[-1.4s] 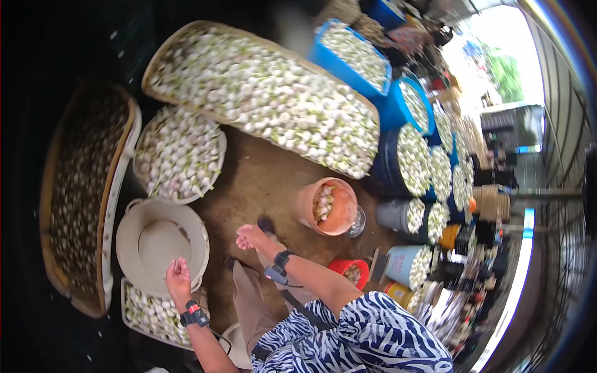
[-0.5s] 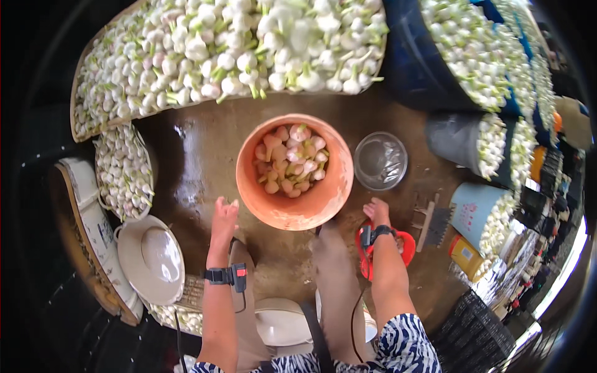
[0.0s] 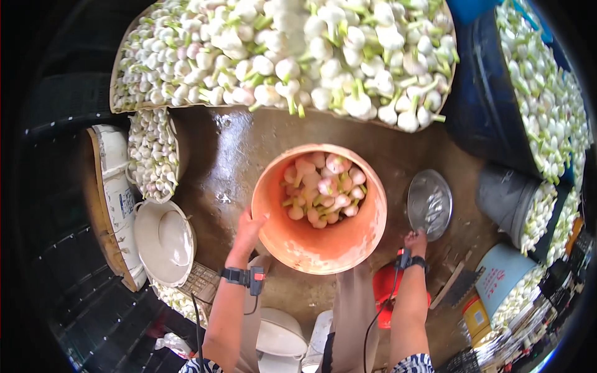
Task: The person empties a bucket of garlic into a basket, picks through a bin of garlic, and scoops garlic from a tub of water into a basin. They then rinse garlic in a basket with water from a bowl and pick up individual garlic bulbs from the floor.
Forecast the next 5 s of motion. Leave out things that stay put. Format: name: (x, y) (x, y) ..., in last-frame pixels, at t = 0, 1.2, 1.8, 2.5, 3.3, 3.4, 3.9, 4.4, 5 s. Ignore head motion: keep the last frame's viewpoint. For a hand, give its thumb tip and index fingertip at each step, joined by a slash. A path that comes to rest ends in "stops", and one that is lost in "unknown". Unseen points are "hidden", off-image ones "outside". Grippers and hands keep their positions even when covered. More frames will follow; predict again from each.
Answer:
orange plastic bucket: (319, 209) (497, 218) hidden hidden hidden hidden hidden hidden (159, 169)
stainless steel bowl: (429, 204) (422, 248) stops
left hand: (268, 212)/(267, 201) (331, 260)/(355, 232) (276, 62)/(299, 103) unknown
right hand: (419, 226)/(417, 230) (382, 313)/(392, 306) unknown

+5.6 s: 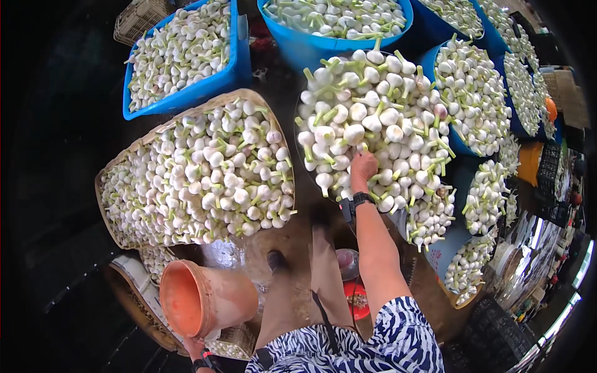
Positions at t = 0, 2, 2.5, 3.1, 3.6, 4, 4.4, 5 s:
orange plastic bucket: (205, 298) (201, 289) (213, 286) (208, 286) (209, 276) (208, 289) (211, 292) (199, 303)
left hand: (190, 331)/(191, 328) (192, 324)/(190, 322) (195, 321)/(200, 321) (193, 319)/(193, 322) (192, 314)/(191, 310) (199, 323)/(198, 320) (205, 327)/(203, 324) (190, 333)/(189, 331)
right hand: (356, 150)/(359, 154) (376, 128)/(388, 112) (374, 141)/(381, 131) (427, 113)/(420, 113) (400, 230)/(407, 226) (330, 139)/(335, 118) (351, 165)/(360, 146) (328, 275)/(329, 273)

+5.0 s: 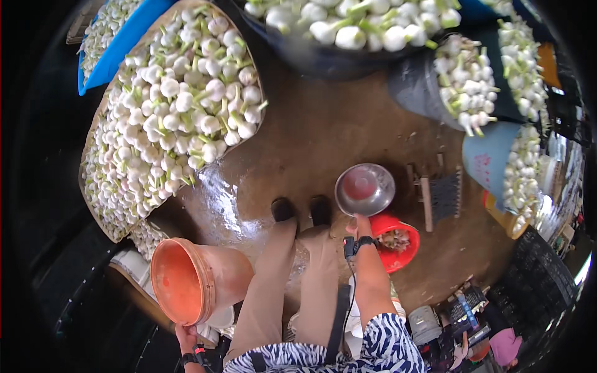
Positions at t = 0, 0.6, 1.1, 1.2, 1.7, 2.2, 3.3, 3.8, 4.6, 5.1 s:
orange plastic bucket: (199, 281) (219, 303) (291, 300) (298, 298) (314, 272) (322, 265) (322, 265) (322, 265) (357, 205) (317, 163)
stainless steel bowl: (365, 190) (365, 177) (351, 128) (321, 129) (160, 205) (146, 207) (146, 238) (160, 261) (179, 294) (175, 284)
beige plastic basin with handles: (219, 319) (219, 319) (219, 319) (219, 319) (219, 319) (219, 319) (243, 305) (265, 308) stops
left hand: (181, 319)/(181, 317) (211, 344)/(209, 343) (279, 356)/(279, 353) (286, 354)/(287, 351) (301, 316)/(301, 313) (246, 290)/(249, 287) (280, 278)/(284, 275) (310, 308)/(322, 301) (278, 236)/(280, 238) (241, 178)/(250, 173)
right hand: (354, 213)/(355, 211) (379, 194)/(380, 194) (378, 148)/(376, 146) (349, 149)/(347, 146) (159, 221)/(164, 214) (142, 218)/(145, 214) (132, 246)/(135, 242) (148, 265)/(150, 262) (164, 294)/(165, 291) (161, 285)/(163, 282)

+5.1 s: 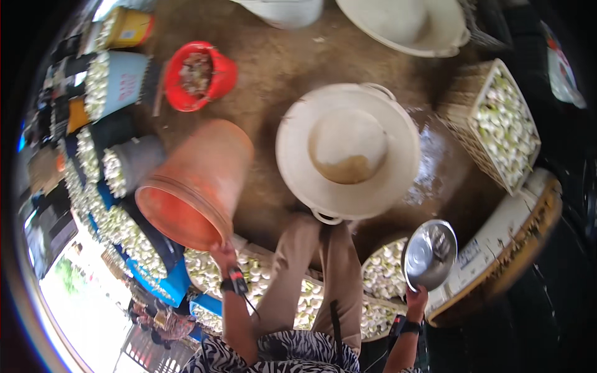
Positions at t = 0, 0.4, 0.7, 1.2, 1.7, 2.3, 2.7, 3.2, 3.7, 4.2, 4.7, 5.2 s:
stainless steel bowl: (430, 256) (430, 247) (413, 246) (423, 280) (474, 300) (496, 265) (486, 246) (490, 233) (491, 239) (503, 265) (503, 240) (455, 170)
beige plastic basin with handles: (347, 151) (347, 151) (332, 141) (393, 155) stops
left hand: (214, 240)/(216, 232) (190, 204)/(202, 193) (264, 165)/(264, 168) (340, 175)/(336, 173) (521, 197)/(515, 190) (525, 194)/(522, 180) (512, 194)/(506, 179) (506, 213)/(501, 206) (503, 222)/(503, 212) (518, 252)/(518, 236) (505, 227)/(501, 210) (398, 198)/(377, 189)
right hand: (418, 282)/(417, 278) (422, 273)/(421, 268) (406, 273)/(406, 269) (407, 300)/(407, 296) (460, 318)/(463, 319) (491, 273)/(496, 277) (479, 256)/(484, 259) (487, 240)/(489, 243) (488, 249)/(489, 252) (499, 283)/(502, 279) (502, 268)/(512, 254) (465, 179)/(479, 160)

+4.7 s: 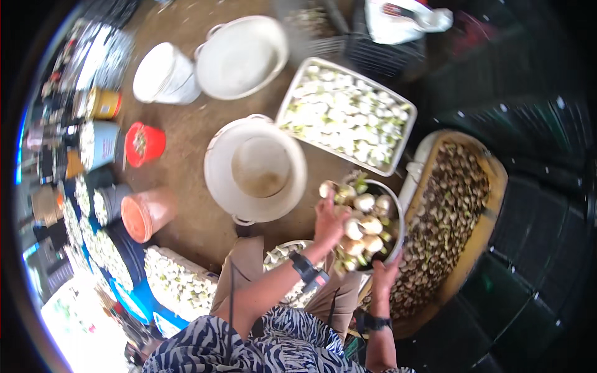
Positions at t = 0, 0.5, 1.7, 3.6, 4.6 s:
stainless steel bowl: (368, 227) (277, 171) (426, 259) (377, 228) (345, 171)
left hand: (347, 209)/(337, 192) (245, 206)/(237, 204) (417, 181)/(404, 169) (341, 206)/(321, 190) (295, 212)/(287, 202)
right hand: (377, 261)/(398, 242) (289, 175)/(295, 152) (421, 272)/(432, 269) (394, 261)/(415, 241) (378, 197)/(395, 175)

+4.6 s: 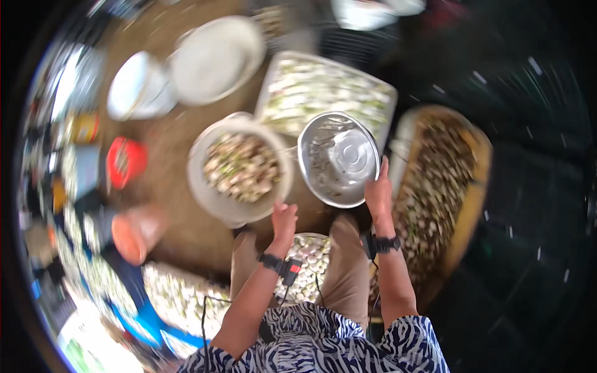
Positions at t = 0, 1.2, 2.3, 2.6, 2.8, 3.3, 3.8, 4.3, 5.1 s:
stainless steel bowl: (339, 159) (403, 239) (434, 256) (432, 243) (386, 219) (251, 177) (320, 156) (442, 260) (414, 221)
left hand: (294, 205)/(284, 197) (410, 194)/(396, 189) (444, 225)/(437, 215) (436, 219)/(429, 202) (362, 193)/(352, 176) (236, 216)/(225, 216) (280, 206)/(270, 199) (421, 186)/(413, 176) (415, 177)/(407, 179)
right hand: (374, 181)/(387, 158) (402, 245)/(410, 241) (440, 275)/(445, 266) (445, 269)/(454, 249) (408, 244)/(423, 220) (267, 164)/(270, 138) (355, 164)/(360, 150) (442, 272)/(452, 275) (410, 230)/(415, 228)

